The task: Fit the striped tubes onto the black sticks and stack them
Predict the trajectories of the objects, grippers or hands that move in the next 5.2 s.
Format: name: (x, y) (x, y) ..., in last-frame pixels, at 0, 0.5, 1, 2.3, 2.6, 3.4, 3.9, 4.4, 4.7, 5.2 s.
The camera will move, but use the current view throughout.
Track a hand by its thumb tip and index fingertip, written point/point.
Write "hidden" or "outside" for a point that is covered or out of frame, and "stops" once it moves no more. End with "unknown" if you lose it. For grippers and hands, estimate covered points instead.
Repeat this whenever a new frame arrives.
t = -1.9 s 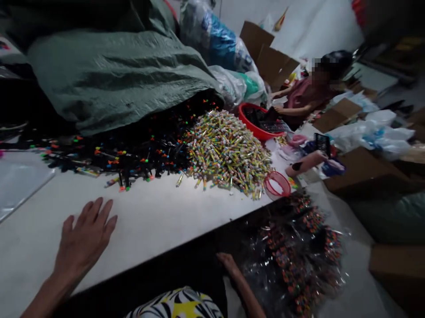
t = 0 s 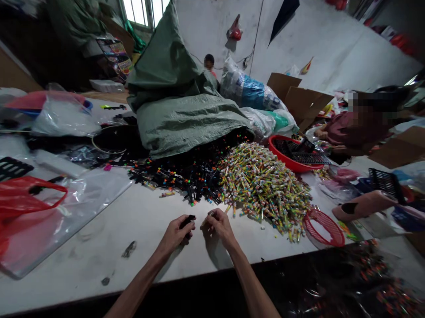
black toy gun stick: (188, 221) (193, 233) (185, 245) (186, 253) (188, 239) (171, 239) (137, 217) stops
striped candy tube: (207, 220) (202, 227) (205, 226) (196, 233) (197, 228) (179, 238) (163, 215) stops
left hand: (195, 223)/(195, 222) (197, 234)/(200, 239) (199, 235)/(198, 235) (197, 242)/(201, 251) (195, 235)/(195, 246) (175, 247)/(175, 254) (156, 177)/(168, 165) (181, 191)/(188, 183) (185, 195)/(192, 187) (191, 220)/(191, 228)
right hand: (207, 216)/(209, 216) (204, 227)/(201, 224) (207, 226)/(204, 223) (199, 236)/(197, 235) (200, 229)/(198, 228) (186, 242)/(179, 246) (175, 201)/(174, 203) (192, 208)/(189, 209) (207, 201)/(205, 201) (198, 213)/(195, 212)

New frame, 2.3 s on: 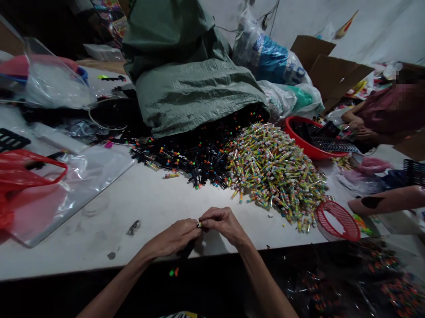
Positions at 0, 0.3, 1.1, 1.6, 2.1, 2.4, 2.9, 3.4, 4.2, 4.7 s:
black toy gun stick: (187, 249) (190, 231) (171, 226) (133, 199) stops
striped candy tube: (200, 224) (201, 218) (179, 224) (163, 196) stops
black toy gun stick: hidden hidden hidden hidden hidden hidden (183, 210) (177, 226) (140, 206) (140, 206)
striped candy tube: hidden hidden hidden hidden hidden hidden (201, 198) (195, 214) (169, 200) (169, 200)
black toy gun stick: hidden hidden hidden hidden hidden hidden hidden (190, 203) (198, 197) (199, 204)
left hand: (201, 228)/(204, 237) (199, 220)/(198, 230) (178, 229)/(179, 235) (159, 157)/(171, 144) (185, 173)/(193, 165) (189, 178)/(197, 170) (195, 204)/(195, 212) (192, 223)/(195, 230) (196, 204)/(198, 196) (200, 205)/(201, 207)
right hand: (204, 223)/(201, 221) (205, 215)/(202, 213) (189, 226)/(182, 229) (179, 183)/(178, 185) (197, 191)/(193, 192) (213, 185)/(211, 185) (203, 199)/(199, 197) (198, 211)/(193, 215) (225, 202)/(223, 200) (240, 196)/(239, 194)

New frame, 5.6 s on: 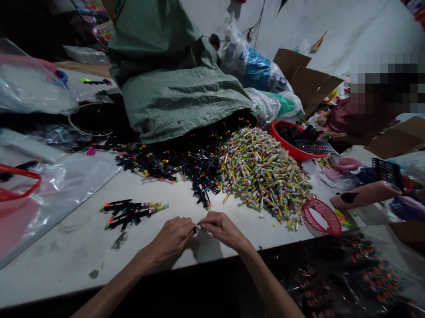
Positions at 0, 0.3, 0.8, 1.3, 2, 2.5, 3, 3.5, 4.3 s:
black toy gun stick: (193, 230) (183, 241) (184, 234) (135, 223) stops
striped candy tube: (199, 227) (188, 237) (192, 232) (167, 208) stops
black toy gun stick: hidden hidden (205, 196) (202, 198) (197, 216) (194, 225) (138, 221) hidden hidden
striped candy tube: hidden hidden hidden (223, 197) (207, 212) (201, 223) (168, 208) hidden hidden
black toy gun stick: hidden hidden hidden hidden hidden hidden hidden (182, 203) (187, 226)
striped candy tube: hidden hidden hidden hidden hidden hidden hidden (206, 201) (194, 221)
left hand: (193, 230)/(192, 234) (182, 240)/(184, 244) (177, 233)/(180, 232) (203, 189)/(199, 187) (200, 216)/(205, 219) (200, 225)/(197, 230) (155, 167)/(163, 170) (186, 203)/(186, 210) (190, 227)/(194, 233)
right hand: (200, 226)/(197, 233) (193, 238)/(188, 243) (196, 228)/(193, 227) (223, 197)/(221, 193) (210, 212)/(205, 212) (202, 222)/(197, 229) (244, 204)/(237, 203) (202, 201)/(204, 198) (197, 218)/(196, 217)

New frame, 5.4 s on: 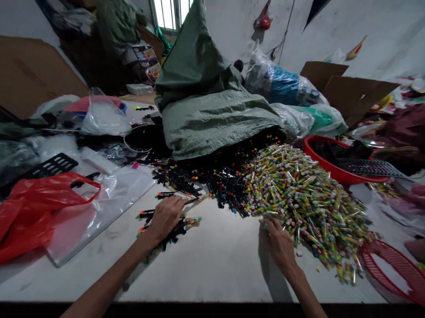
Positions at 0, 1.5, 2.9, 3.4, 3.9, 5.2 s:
black toy gun stick: hidden hidden hidden hidden (217, 228) (208, 228)
striped candy tube: hidden hidden hidden hidden (226, 232) (217, 246)
left hand: (182, 206)/(188, 203) (222, 241)/(223, 245) unknown
right hand: (269, 230)/(264, 223) (230, 241)/(226, 238) (261, 241)/(259, 229) (258, 225)/(254, 224) (229, 230)/(227, 230) (215, 249)/(217, 244)

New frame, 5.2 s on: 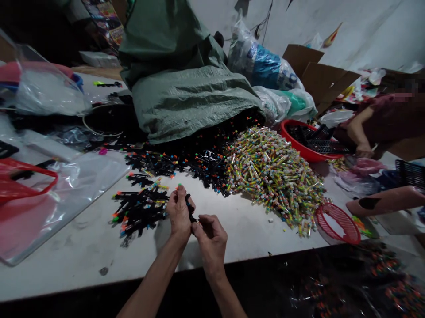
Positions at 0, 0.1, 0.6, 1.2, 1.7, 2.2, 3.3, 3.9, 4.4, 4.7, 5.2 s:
black toy gun stick: (189, 208) (186, 209) (177, 208) (151, 217) hidden hidden hidden hidden hidden hidden hidden
striped candy tube: (199, 223) (196, 224) (188, 226) (183, 214) (183, 214) (183, 214) hidden hidden hidden hidden hidden
black toy gun stick: hidden hidden hidden hidden (171, 176) (209, 218) (201, 235) (158, 219) hidden hidden hidden
striped candy tube: hidden hidden hidden hidden (259, 203) (229, 213) (209, 233) (186, 214) stops
left hand: (182, 184)/(184, 196) (178, 184)/(182, 197) (161, 185)/(172, 200) (141, 167)/(147, 162) (177, 181)/(176, 177) (219, 219)/(218, 225) (205, 234)/(200, 242) (161, 168)/(170, 166) (171, 173)/(180, 169) (180, 169)/(187, 162) (171, 161)/(172, 156)
right hand: (195, 224)/(197, 220) (192, 225)/(194, 222) (184, 228)/(183, 227) (213, 206)/(213, 199) (263, 207)/(257, 204) (237, 203)/(237, 202) (207, 227)/(211, 238) (251, 203)/(250, 200) (254, 200)/(253, 193) (244, 202)/(241, 201) (235, 196)/(235, 200)

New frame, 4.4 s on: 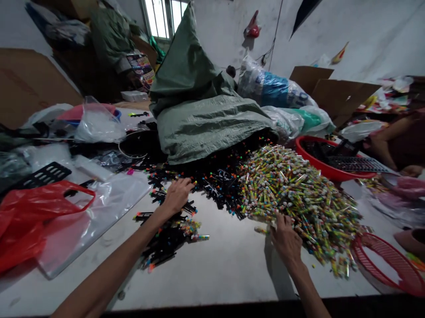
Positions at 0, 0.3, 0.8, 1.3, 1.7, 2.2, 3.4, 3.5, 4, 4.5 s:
black toy gun stick: hidden hidden hidden (214, 208) (224, 212) (224, 244) (172, 255) (172, 255) hidden hidden
striped candy tube: hidden hidden hidden (242, 222) (255, 230) (232, 236) (190, 243) (188, 244) hidden hidden
black toy gun stick: hidden hidden hidden (232, 227) (234, 235) (234, 235) (234, 235) (235, 242) (241, 234) (243, 249)
striped candy tube: hidden hidden hidden hidden hidden hidden (243, 222) (240, 225) (246, 237) (245, 246)
left hand: (188, 192)/(197, 189) (196, 188)/(203, 182) (189, 181)/(190, 176) (219, 213)/(219, 209) (228, 216)/(230, 215) (229, 245)/(231, 249) (219, 226)/(214, 220) (228, 226)/(222, 219) (235, 231)/(236, 235) (238, 247)/(236, 251)
right hand: (274, 225)/(272, 217) (262, 226)/(259, 225) (253, 220)/(252, 224) (243, 230)/(243, 229) (256, 221)/(255, 234) (240, 237)/(235, 236) (245, 230)/(246, 223) (246, 229)/(245, 222) (248, 238)/(245, 232) (246, 251)/(245, 243)

